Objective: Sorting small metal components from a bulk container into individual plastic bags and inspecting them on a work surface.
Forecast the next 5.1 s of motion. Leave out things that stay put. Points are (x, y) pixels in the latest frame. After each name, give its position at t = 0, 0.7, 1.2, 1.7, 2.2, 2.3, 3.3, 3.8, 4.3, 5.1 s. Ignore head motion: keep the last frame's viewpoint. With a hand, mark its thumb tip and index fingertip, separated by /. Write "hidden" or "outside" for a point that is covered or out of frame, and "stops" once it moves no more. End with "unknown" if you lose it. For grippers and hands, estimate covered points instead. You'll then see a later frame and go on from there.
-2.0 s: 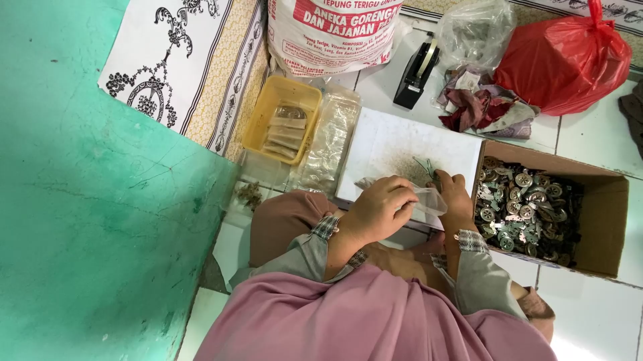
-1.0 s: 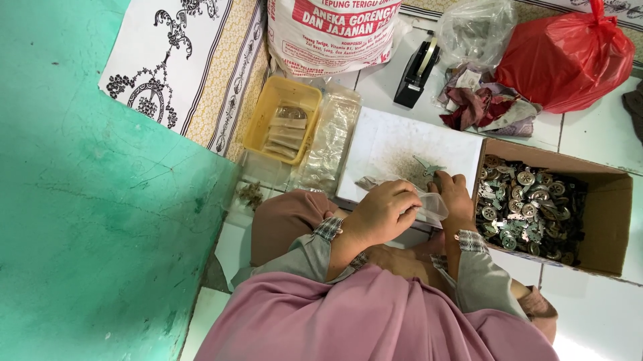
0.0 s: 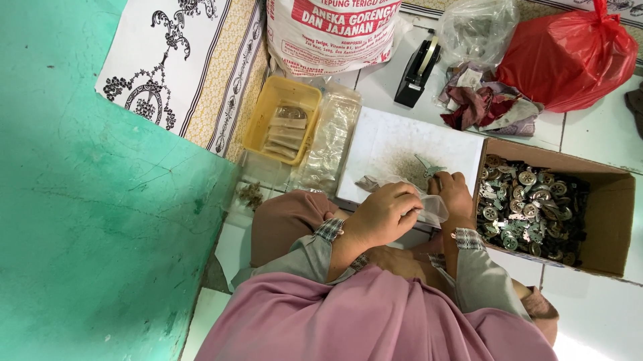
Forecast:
small flat metal piece: (430, 186) (429, 182) (430, 176) (434, 171) (448, 177) (445, 193) (421, 204) (419, 207) hidden hidden
left hand: (419, 206)/(420, 208) (418, 202)/(418, 203) (417, 203)/(418, 205) (414, 203)/(414, 205) (413, 209)/(413, 211) (411, 211)/(414, 209) (412, 211)/(413, 213) (413, 207)/(413, 208) (408, 203)/(407, 203) (409, 207)/(410, 208)
right hand: (431, 180)/(436, 177) (431, 178)/(437, 176) (426, 172)/(439, 174) (429, 180)/(436, 180) (454, 189)/(458, 182) (459, 198)/(459, 193) (426, 203)/(428, 201) (442, 185)/(446, 182) (433, 176)/(437, 167) (431, 185)/(434, 181)

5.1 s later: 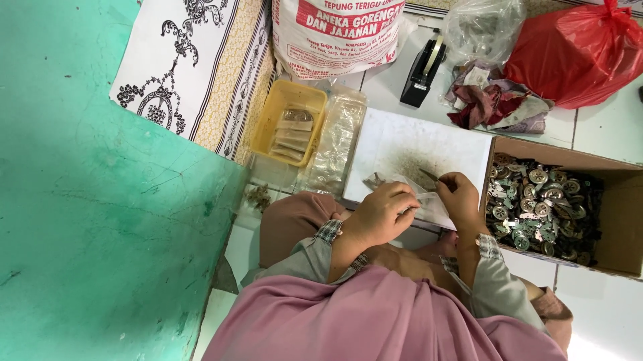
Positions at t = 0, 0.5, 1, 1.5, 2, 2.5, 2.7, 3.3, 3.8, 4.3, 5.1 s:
clear plastic bag with metal parts: (426, 204) (425, 205) (421, 210) (422, 209) (424, 210) (441, 209) (457, 177) (433, 170) (430, 170) (432, 173) (438, 174)
small flat greenish metal piece: (430, 175) (443, 197) (422, 217) (417, 223) hidden hidden hidden hidden hidden hidden hidden
left hand: (416, 206)/(416, 207) (414, 211)/(417, 207) (413, 213)/(416, 209) (414, 210)/(418, 210) (409, 202)/(411, 204) (433, 186)/(443, 179) (450, 142)/(465, 137) (397, 206)/(407, 205) (396, 211)/(399, 208) (394, 212)/(394, 207) (404, 210)/(407, 207)
right hand: (439, 184)/(442, 180) (466, 194)/(468, 194) (443, 210)/(441, 209) (436, 209)/(431, 213) (426, 222)/(435, 209) (470, 196)/(479, 176) (504, 157)/(508, 141) (441, 216)/(431, 216) (428, 217)/(425, 218) (431, 218)/(429, 217) (430, 220)/(429, 222)

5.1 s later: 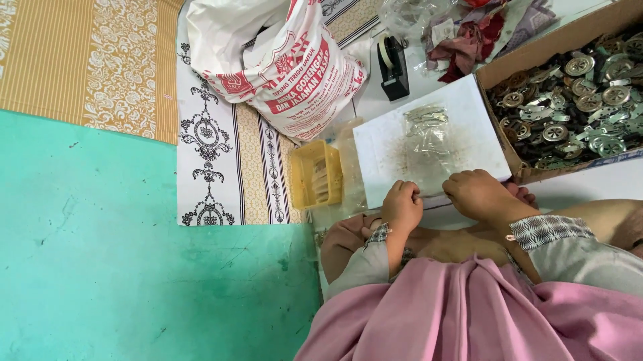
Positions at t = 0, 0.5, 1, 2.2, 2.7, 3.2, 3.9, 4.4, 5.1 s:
clear plastic bag with metal parts: (428, 148) (429, 152) (428, 149) (422, 144) (424, 145) (426, 149) (424, 153) (421, 153) (416, 157)
left hand: (415, 197)/(416, 193) (415, 205)/(418, 198) (422, 202)/(421, 202) (434, 184)/(423, 154) (440, 196)/(426, 164) (427, 204)/(427, 183) (411, 198)/(420, 187) (425, 202)/(424, 193) (414, 194)/(419, 196)
right hand: (452, 192)/(454, 195) (454, 195)/(455, 196) (460, 202)/(461, 198) (433, 176)/(430, 151) (434, 180)/(435, 152) (462, 184)/(449, 176) (459, 190)/(451, 182) (461, 188)/(454, 189) (448, 193)/(441, 190)

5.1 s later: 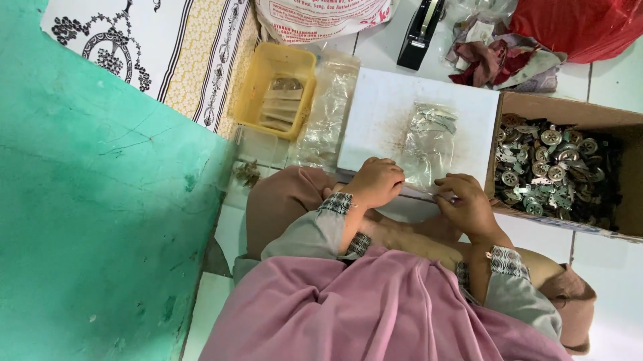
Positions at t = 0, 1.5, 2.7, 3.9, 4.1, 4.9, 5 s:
left hand: (401, 180)/(400, 183) (409, 182)/(423, 170) (419, 186)/(419, 184) (409, 176)/(411, 171) (409, 173)/(412, 163) (416, 182)/(424, 151) (411, 185)/(418, 159)
right hand: (439, 196)/(438, 191) (439, 190)/(440, 182) (439, 181)/(450, 165) (443, 181)/(443, 174) (443, 178)/(447, 167) (442, 189)/(443, 171) (442, 186)/(440, 173)

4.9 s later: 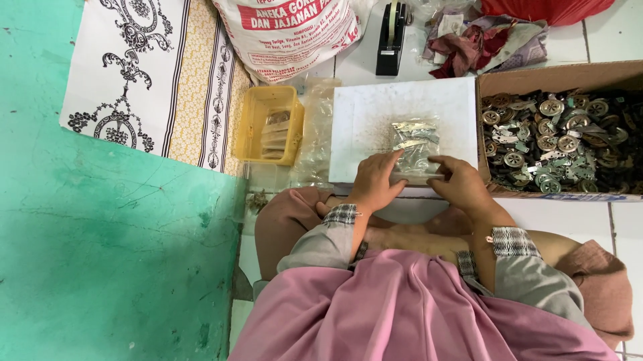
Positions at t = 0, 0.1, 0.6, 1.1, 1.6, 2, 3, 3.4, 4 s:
left hand: (404, 180)/(402, 150) (401, 185)/(401, 158) (403, 188)/(400, 188) (403, 189)/(403, 187) (398, 184)/(400, 177) (398, 180)/(396, 158) (408, 182)/(411, 175) (407, 180)/(409, 174) (402, 176)/(404, 165)
right hand: (433, 183)/(431, 165) (432, 180)/(427, 168) (429, 186)/(426, 185) (428, 184)/(423, 184) (435, 181)/(431, 171) (437, 175)/(441, 158) (419, 187)/(422, 174) (424, 181)/(424, 172) (430, 173)/(432, 164)

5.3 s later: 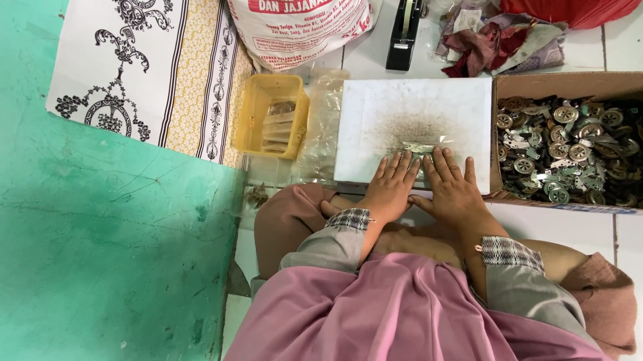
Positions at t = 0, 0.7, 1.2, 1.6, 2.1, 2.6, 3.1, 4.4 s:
clear plastic bag with metal parts: (422, 152) (423, 150) (422, 147) (425, 148) (420, 150) (425, 157) (413, 154) (443, 164)
left hand: (411, 199)/(417, 162) (405, 191)/(420, 162) (420, 188)/(428, 162) (419, 189)/(427, 161) (414, 186)/(422, 165) (419, 192)/(428, 169) (421, 189)/(424, 167) (446, 203)/(446, 178)
right hand: (409, 199)/(427, 160) (411, 200)/(428, 160) (420, 196)/(435, 157) (422, 197)/(436, 158) (423, 193)/(431, 161) (426, 97)/(428, 90) (405, 45)/(415, 44) (414, 52)/(428, 43)

